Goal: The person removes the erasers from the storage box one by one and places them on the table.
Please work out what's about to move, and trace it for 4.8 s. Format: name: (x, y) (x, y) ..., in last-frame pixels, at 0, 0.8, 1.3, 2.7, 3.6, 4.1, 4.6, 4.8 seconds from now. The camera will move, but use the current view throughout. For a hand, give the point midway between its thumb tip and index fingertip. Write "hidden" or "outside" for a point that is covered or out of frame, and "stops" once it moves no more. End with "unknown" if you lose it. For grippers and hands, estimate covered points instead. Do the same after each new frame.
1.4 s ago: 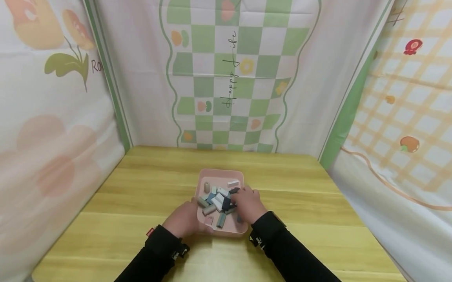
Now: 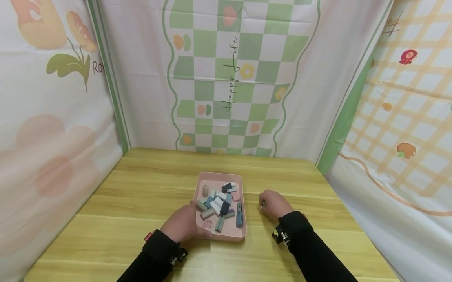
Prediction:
black eraser: (225, 208) (225, 208) (225, 208) (230, 213) (266, 188) (273, 205) stops
right hand: (269, 211) (253, 200) (230, 219) (233, 219) (271, 192) (280, 209) stops

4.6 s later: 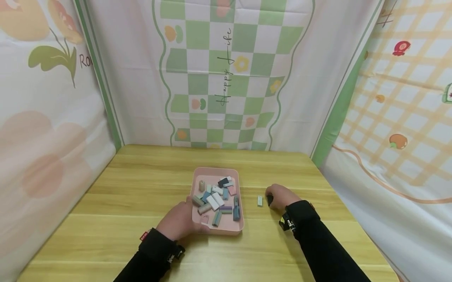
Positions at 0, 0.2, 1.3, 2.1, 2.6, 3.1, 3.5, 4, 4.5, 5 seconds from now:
gray and purple eraser: (226, 210) (226, 210) (226, 210) (224, 211) (253, 193) (283, 198) (283, 200) (285, 201) stops
right hand: (277, 203) (278, 201) (231, 218) (228, 210) (259, 201) (294, 203) (294, 207) (275, 194) (227, 222) (222, 225)

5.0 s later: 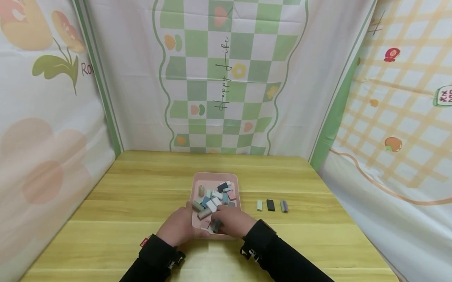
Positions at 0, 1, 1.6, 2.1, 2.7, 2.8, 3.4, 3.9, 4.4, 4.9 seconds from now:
gray-green eraser with blue stripe: (217, 226) (242, 189) (246, 201) (246, 201) (246, 203) stops
white eraser: (217, 202) (217, 202) (217, 202) (217, 202) (217, 202) (217, 202) (217, 202) (217, 202) (220, 212) (221, 214)
right hand: (221, 229) (246, 193) (256, 208) (256, 206) (254, 208) (255, 208) (229, 215) (225, 214) (226, 214) (227, 220)

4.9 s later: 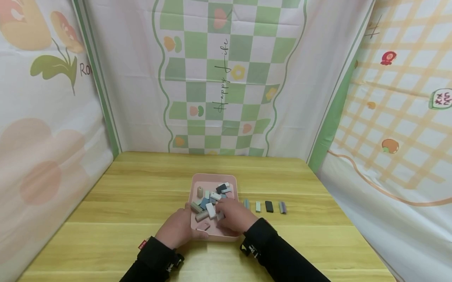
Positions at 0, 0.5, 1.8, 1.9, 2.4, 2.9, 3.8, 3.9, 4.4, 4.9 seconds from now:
white eraser: (220, 215) (261, 197) (295, 208) stops
gray-blue eraser: (230, 209) (230, 209) (230, 209) (230, 209) (230, 209) (229, 211) (227, 214) (227, 215) (278, 193) (305, 206)
right hand: (225, 220) (265, 202) (301, 213) (300, 212) (255, 201) (226, 228) (233, 223) (233, 219) (283, 199) (317, 211)

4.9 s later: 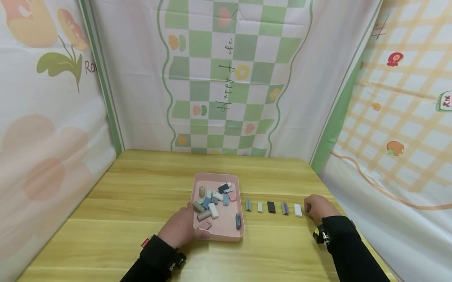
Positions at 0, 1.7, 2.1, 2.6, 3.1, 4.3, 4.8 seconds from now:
light blue eraser: (225, 200) (225, 200) (225, 200) (225, 200) (226, 204) (251, 220) (250, 226)

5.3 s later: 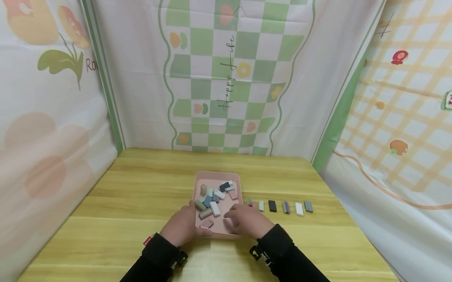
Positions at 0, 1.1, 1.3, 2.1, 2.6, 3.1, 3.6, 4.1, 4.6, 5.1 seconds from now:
dark blue eraser: (238, 222) (245, 208) (263, 206) (264, 224) (264, 226) (266, 223) (266, 223) (266, 223) (266, 223) hidden
white eraser: (215, 208) (215, 208) (215, 208) (215, 208) (215, 208) (215, 208) (217, 206) (219, 204) (224, 215) (240, 205)
right hand: (234, 224) (252, 214) (268, 214) (276, 229) (277, 222) (220, 221) (212, 226) (225, 218) (233, 217) (245, 209)

